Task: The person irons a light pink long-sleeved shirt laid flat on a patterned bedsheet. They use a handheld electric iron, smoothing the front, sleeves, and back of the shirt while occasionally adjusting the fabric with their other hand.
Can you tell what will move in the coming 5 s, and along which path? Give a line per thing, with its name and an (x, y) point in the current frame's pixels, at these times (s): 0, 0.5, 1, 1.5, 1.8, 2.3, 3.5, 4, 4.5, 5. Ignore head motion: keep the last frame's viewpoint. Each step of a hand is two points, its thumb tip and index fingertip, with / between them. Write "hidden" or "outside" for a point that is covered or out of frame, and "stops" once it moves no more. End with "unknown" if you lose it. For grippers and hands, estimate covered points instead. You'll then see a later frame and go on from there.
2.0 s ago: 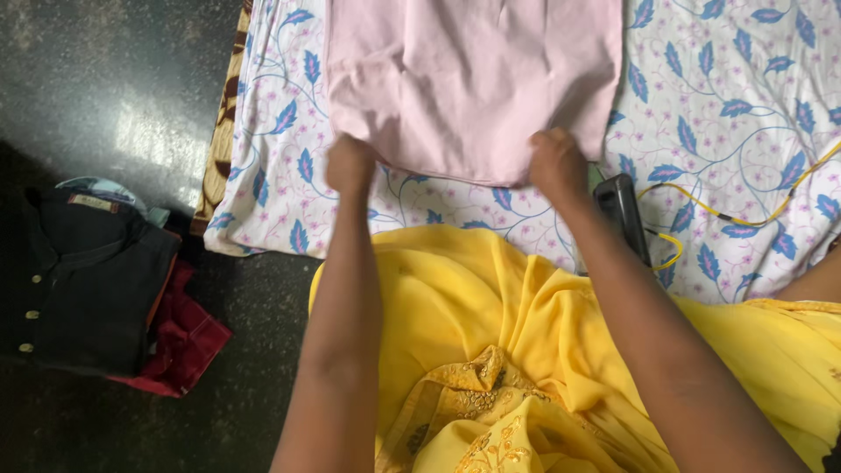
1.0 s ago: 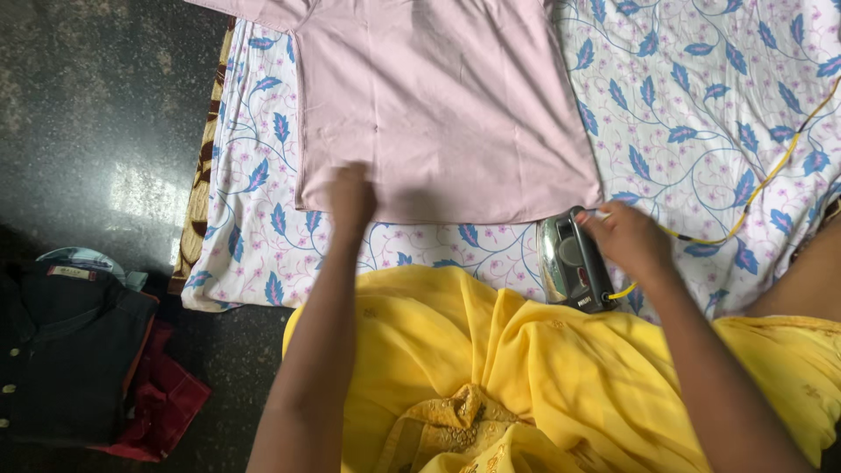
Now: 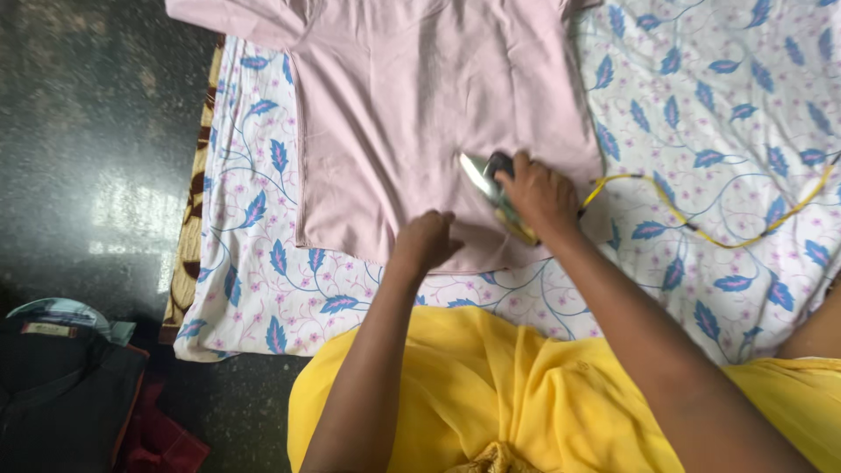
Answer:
light pink shirt: (440, 116) (449, 134) (446, 121) stops
black and silver electric iron with yellow cord: (502, 194) (502, 118) (515, 193) (500, 210) (525, 69) (496, 88) (477, 55) (500, 223) (525, 76) (561, 101)
left hand: (459, 244)/(450, 222) (337, 193)/(315, 184) (305, 227)/(304, 226) (317, 178)/(296, 175) (367, 164)/(348, 155) (361, 165)/(346, 160) (359, 151)/(348, 147) (378, 157)/(369, 153) (394, 151)/(382, 146) (372, 147)/(361, 142)
right hand: (501, 180)/(526, 168) (498, 94)/(525, 82) (520, 173)/(547, 163) (503, 216)/(528, 197) (525, 48)/(561, 36) (498, 58)/(523, 54) (478, 11)/(493, 13) (511, 198)/(524, 169) (531, 34)/(548, 20) (579, 66)/(604, 47)

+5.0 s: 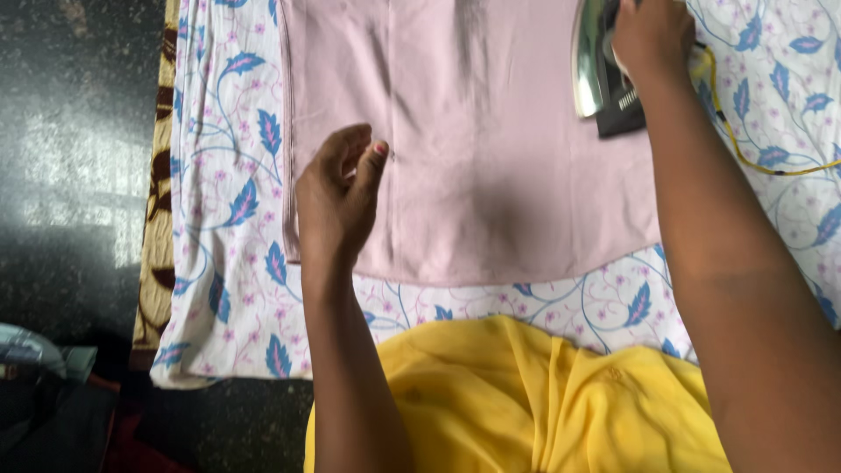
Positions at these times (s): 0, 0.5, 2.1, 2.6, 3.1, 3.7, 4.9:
black and silver electric iron with yellow cord: (607, 66) (580, 226) (337, 138) (305, 172) (299, 47) (394, 161) (313, 65)
left hand: (381, 141)/(363, 127) (329, 163)/(320, 149) (330, 102)/(291, 74) (294, 133)/(258, 117) outside (392, 128)/(364, 99) (303, 16)/outside
right hand: (631, 16)/outside (579, 200)/(597, 171) (472, 218)/(489, 164) (472, 223)/(490, 168) (472, 221)/(496, 164) (472, 219)/(494, 164) (482, 222)/(506, 168)

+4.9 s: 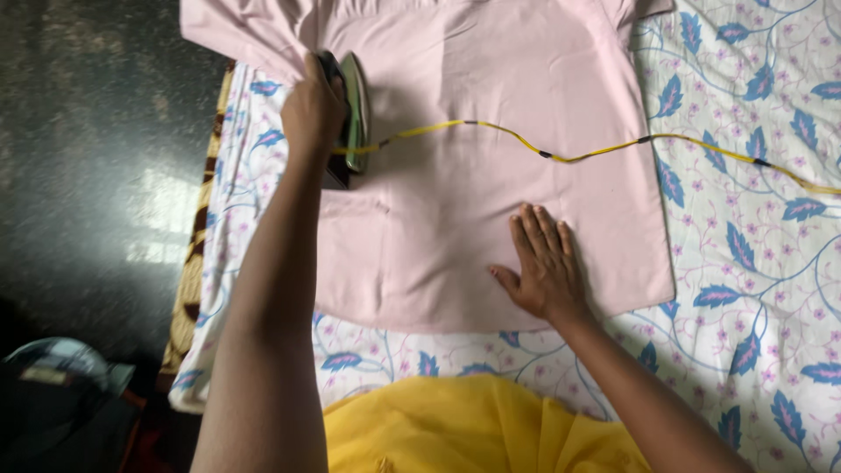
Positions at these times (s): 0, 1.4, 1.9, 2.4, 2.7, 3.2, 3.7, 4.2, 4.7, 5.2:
black and silver electric iron with yellow cord: (344, 118) (406, 146) (384, 181) (361, 219) (346, 244) (332, 184) (414, 226) (431, 139) (417, 149) (416, 91)
left hand: (338, 78)/(313, 62) (395, 108)/(375, 84) unknown
right hand: (491, 266)/(516, 214) (489, 266)/(514, 213) (494, 261)/(523, 205) (490, 256)/(519, 202) (493, 253)/(519, 200) (492, 254)/(515, 202) (493, 254)/(517, 201) (492, 240)/(515, 194) (399, 118)/(440, 50) (423, 70)/(404, 5)

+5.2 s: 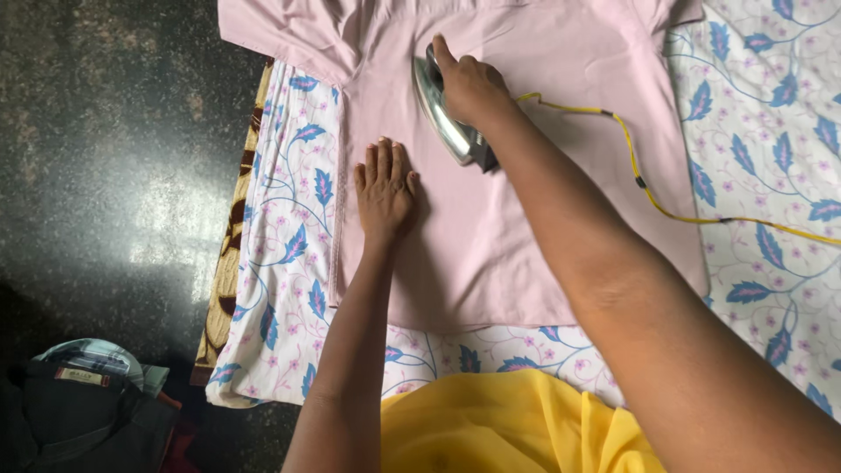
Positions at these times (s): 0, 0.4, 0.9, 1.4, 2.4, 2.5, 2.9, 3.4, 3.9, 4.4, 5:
black and silver electric iron with yellow cord: (451, 112) (531, 178) (524, 154) (535, 226) (539, 261) (520, 271) (491, 293) (587, 215) (549, 169) (569, 256) (674, 265)
left hand: (413, 171)/(394, 140) (414, 169)/(396, 138) (411, 173)/(393, 144) (486, 240)/(461, 228) (455, 224)/(457, 209) (445, 220)/(451, 204) (414, 215)/(428, 197) (438, 211)/(456, 192) (435, 211)/(455, 201) (450, 212)/(465, 203) (456, 212)/(471, 203)
right hand: (459, 92)/(443, 32) (544, 164)/(551, 105) (535, 138)/(544, 81) (548, 211)/(555, 157) (536, 251)/(557, 225) (514, 263)/(534, 237) (491, 290)/(494, 276) (570, 181)/(605, 181) (544, 134)/(574, 126) (563, 231)/(595, 221) (678, 228)/(710, 235)

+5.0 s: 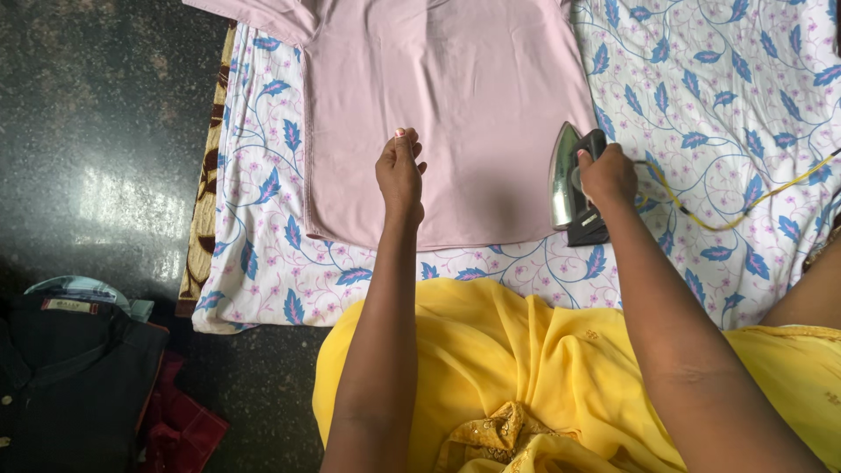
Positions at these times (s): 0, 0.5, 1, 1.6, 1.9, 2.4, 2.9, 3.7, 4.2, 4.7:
black and silver electric iron with yellow cord: (578, 184) (461, 173) (558, 153) (488, 192) (487, 191) (481, 166) (471, 128) (531, 127) (489, 183) (472, 78)
right hand: (577, 152)/(601, 158) (462, 145)/(486, 142) (558, 123)/(581, 128) (482, 166)/(507, 167) (483, 163)/(506, 163) (471, 137)/(497, 137) (464, 100)/(470, 65) (532, 91)/(554, 62) (489, 157)/(503, 123) (470, 44)/(484, 13)

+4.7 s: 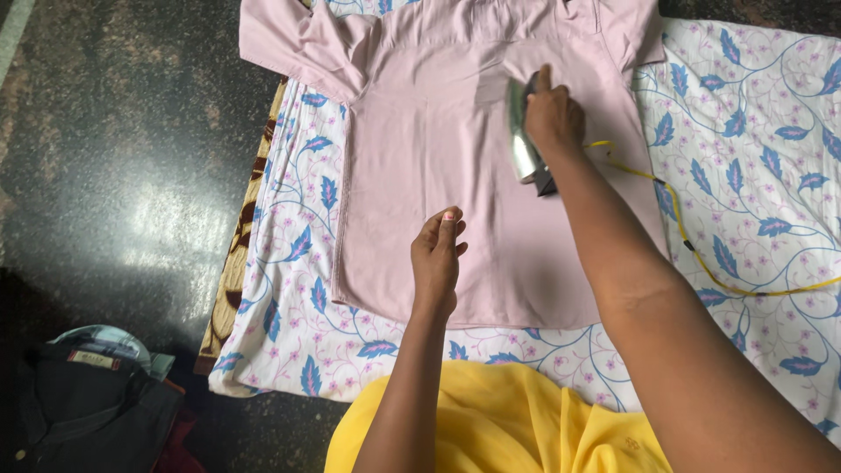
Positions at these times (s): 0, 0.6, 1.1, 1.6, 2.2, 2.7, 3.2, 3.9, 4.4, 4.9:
black and silver electric iron with yellow cord: (530, 134) (607, 208) (553, 259) (527, 167) (530, 309) (482, 309) (417, 281) (404, 207) (417, 273) (437, 153)
left hand: (450, 213)/(459, 208) (447, 209)/(455, 204) (441, 208)/(447, 202) (438, 207)/(445, 203) (429, 201)/(439, 193) (425, 202)/(436, 192) (329, 212)/(342, 193) (339, 218)/(354, 198) (335, 222)/(351, 202) (356, 217)/(373, 200)
right hand: (531, 99)/(550, 66) (613, 172)/(636, 139) (554, 235)/(567, 196) (519, 139)/(539, 101) (533, 304)/(528, 269) (478, 302)/(477, 273) (400, 261)/(421, 245) (382, 178)/(393, 154) (399, 251)/(414, 229) (427, 107)/(455, 83)

